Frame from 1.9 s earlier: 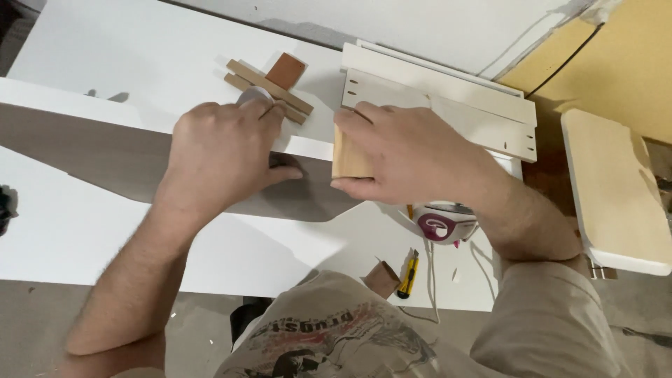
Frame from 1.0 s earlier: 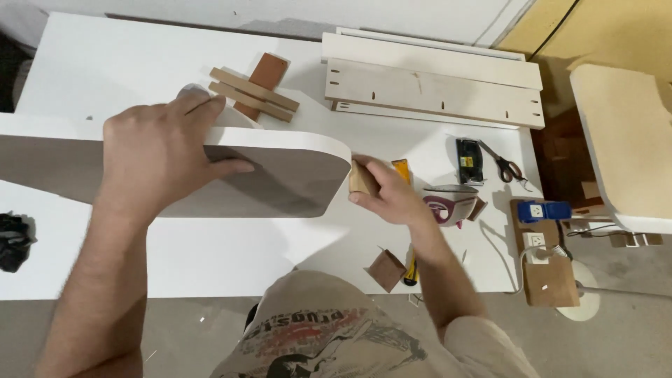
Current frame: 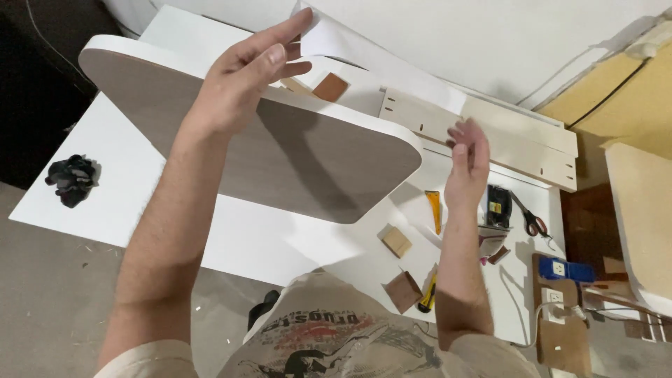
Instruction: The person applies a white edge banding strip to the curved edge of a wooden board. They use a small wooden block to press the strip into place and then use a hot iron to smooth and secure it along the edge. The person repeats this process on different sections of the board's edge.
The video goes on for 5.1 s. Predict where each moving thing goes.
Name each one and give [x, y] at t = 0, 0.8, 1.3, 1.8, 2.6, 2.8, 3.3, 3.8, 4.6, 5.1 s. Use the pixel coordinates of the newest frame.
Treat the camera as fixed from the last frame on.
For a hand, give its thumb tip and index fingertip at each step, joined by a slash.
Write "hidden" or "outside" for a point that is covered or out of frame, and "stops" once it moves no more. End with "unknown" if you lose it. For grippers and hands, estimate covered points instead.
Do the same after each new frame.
gray-brown wooden board with rounded corners: [257, 147] [257, 147] [257, 147] [243, 155] [263, 162] [259, 160] [257, 144] [237, 132] [234, 141] [228, 139]
white paper sheet: [373, 61] [357, 86] [341, 91] [352, 132] [338, 123] [342, 118] [367, 116] [381, 125] [343, 137] [343, 137]
purple and white clothes iron: [491, 243] [491, 243] [491, 243] [491, 243] [467, 239] [477, 215] [538, 120] [443, 122] [440, 129] [385, 112]
white edge banding strip: [275, 96] [275, 96] [275, 96] [275, 96] [275, 96] [275, 96] [275, 96] [275, 96] [250, 90] [256, 92]
left hand: [279, 52]/[301, 17] [265, 40]/[264, 39] [266, 44]/[266, 44] [361, 145]/[369, 135] [371, 135]/[377, 124] [362, 124]/[372, 118] [349, 116]/[355, 110] [355, 123]/[353, 115] [206, 89]/[212, 85] [211, 89]/[217, 84]
right hand: [455, 147]/[463, 125] [445, 140]/[453, 143] [397, 136]/[394, 121] [429, 142]/[427, 122] [459, 245]/[471, 245] [482, 229]/[485, 235] [568, 110]/[592, 109] [413, 75]/[477, 82] [411, 96]/[477, 105] [354, 77]/[417, 78]

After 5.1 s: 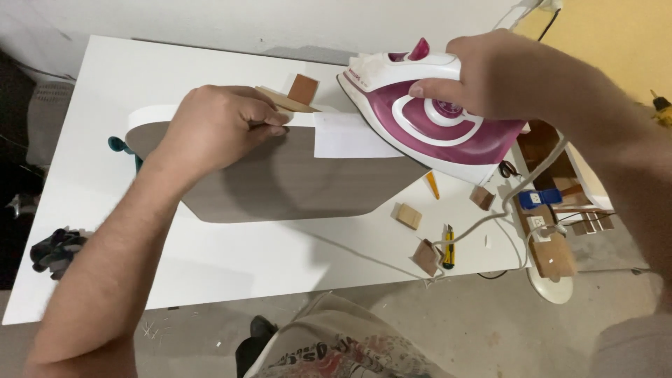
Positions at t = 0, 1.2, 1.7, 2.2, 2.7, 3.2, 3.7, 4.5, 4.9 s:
gray-brown wooden board with rounded corners: [281, 170] [284, 170] [288, 168] [281, 170] [265, 175] [254, 165] [254, 165] [216, 171] [213, 170]
white paper sheet: [352, 138] [352, 138] [352, 138] [352, 138] [352, 138] [352, 138] [328, 140] [78, 111] [78, 111]
purple and white clothes iron: [434, 113] [481, 117] [493, 119] [434, 113] [390, 109] [416, 116] [387, 114] [282, 99] [246, 94]
white edge banding strip: [294, 119] [294, 118] [293, 116] [301, 116] [303, 117] [258, 117] [258, 117] [213, 117] [213, 115]
left hand: [280, 129]/[284, 122] [275, 129]/[280, 128] [273, 127]/[280, 127] [282, 125]/[286, 123] [285, 125]/[280, 128] [327, 172]/[312, 171] [307, 144]/[293, 177] [172, 128]/[176, 121] [179, 124]/[181, 119]
right hand: [421, 91]/[471, 82] [464, 99]/[513, 92] [476, 101]/[519, 103] [423, 95]/[471, 83] [385, 90]/[437, 77] [408, 102]/[455, 96] [377, 101]/[423, 98] [278, 80]/[342, 78] [243, 78]/[311, 70]

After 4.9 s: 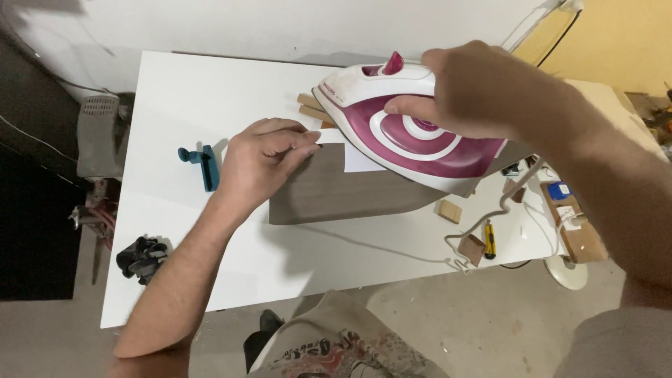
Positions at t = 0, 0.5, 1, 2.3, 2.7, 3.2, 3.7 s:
gray-brown wooden board with rounded corners: [341, 186] [360, 180] [373, 183] [334, 186] [323, 187] [335, 190] [335, 192]
purple and white clothes iron: [412, 126] [491, 126] [497, 131] [412, 122] [363, 121] [405, 124] [445, 130]
white edge banding strip: [329, 136] [345, 135] [365, 137] [303, 139] [299, 141] stops
left hand: [314, 148]/[315, 143] [307, 146]/[308, 143] [335, 161]/[330, 155] [292, 152]/[294, 146] [295, 152]/[292, 150] [294, 157]/[293, 152] [292, 158]/[289, 153]
right hand: [393, 110]/[440, 99] [478, 106]/[520, 115] [489, 109]/[527, 117] [396, 101]/[448, 107] [343, 101]/[393, 88] [391, 104]/[441, 102] [435, 107]/[475, 103]

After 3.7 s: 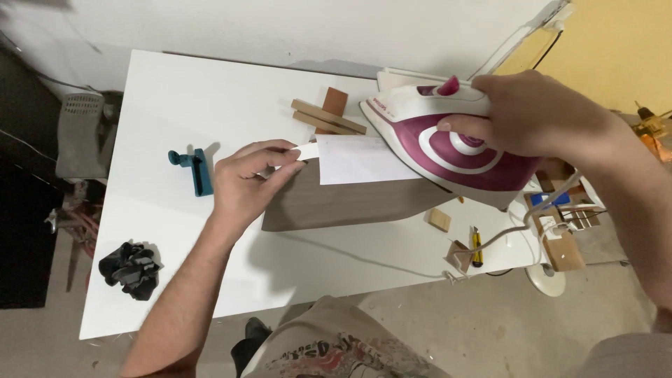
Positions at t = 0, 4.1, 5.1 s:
gray-brown wooden board with rounded corners: [341, 200] [340, 191] [396, 181]
small light wooden block: [439, 219] [514, 152] [355, 146]
purple and white clothes iron: [452, 142] [486, 212] [486, 212]
white edge banding strip: [308, 151] [341, 165] [319, 153]
left hand: [299, 165]/[296, 159] [257, 174]/[242, 155] [313, 171]/[302, 161]
right hand: [443, 120]/[480, 117] [509, 175]/[497, 144] [353, 171]/[351, 132]

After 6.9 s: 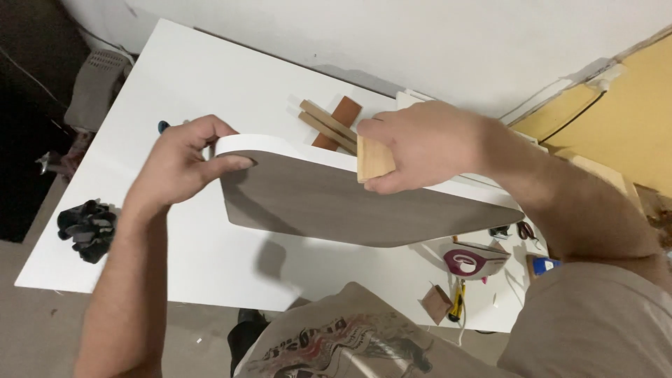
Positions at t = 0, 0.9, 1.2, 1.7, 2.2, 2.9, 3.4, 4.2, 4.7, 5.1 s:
gray-brown wooden board with rounded corners: [346, 200] [340, 207] [325, 198] [304, 196] [338, 188] [348, 183] [342, 181] [333, 162] [312, 190] [319, 205]
small light wooden block: [374, 160] [373, 176] [491, 196] [450, 259] [406, 266] [411, 274] stops
white edge banding strip: [331, 158] [333, 165] [337, 155] [314, 155] [339, 141] [322, 115] [327, 123] [362, 72] [354, 147] [386, 178]
left hand: [248, 162]/[238, 153] [248, 170]/[237, 159] [226, 152]/[210, 140] [172, 142]/[172, 137] [190, 134]/[174, 106] [223, 157]/[216, 141] [219, 168]/[213, 158] [228, 154]/[220, 143] [330, 160]/[341, 147] [363, 185]/[377, 181]
right hand: [369, 184]/[371, 143] [369, 201]/[377, 157] [474, 212]/[483, 187] [434, 270]/[443, 260] [395, 273]/[410, 260] [391, 164]/[396, 129] [393, 167]/[406, 149] [434, 173]/[447, 167] [405, 224]/[411, 211] [404, 228]/[407, 212]

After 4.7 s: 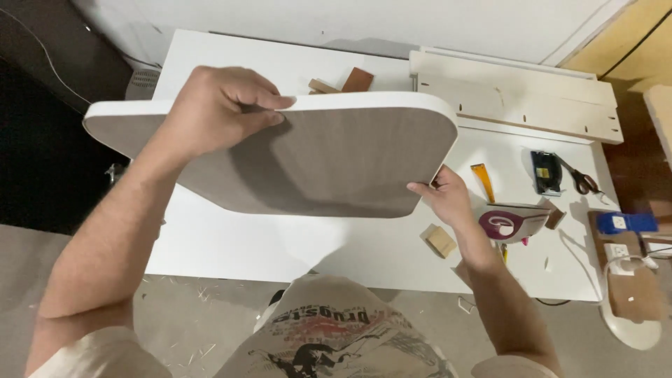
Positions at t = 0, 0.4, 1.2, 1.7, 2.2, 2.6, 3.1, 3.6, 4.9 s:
gray-brown wooden board with rounded corners: [294, 158] [308, 174] [344, 141] [346, 144] [335, 166] [316, 180] [285, 169] [301, 183] [336, 180]
white paper sheet: hidden hidden [368, 109] [380, 106] [597, 84] [506, 113] [564, 132] [625, 146] outside
white edge banding strip: [304, 102] [350, 131] [372, 165] [377, 165] [362, 136] [364, 134] [447, 121] [455, 143] [454, 142]
left hand: [284, 119]/[289, 103] [327, 142]/[339, 135] [346, 175]/[367, 150] [353, 173]/[367, 154] [341, 147]/[352, 135] [343, 146]/[349, 137] [440, 110]/[424, 92] [441, 129]/[453, 126] [456, 154]/[456, 142]
right hand: [411, 185]/[419, 171] [417, 191]/[419, 174] [360, 167]/[359, 156] [349, 159]/[350, 160] [483, 154]/[492, 153] [449, 171]/[456, 167] [450, 170]/[451, 174] [446, 175]/[446, 170] [497, 241]/[509, 238]

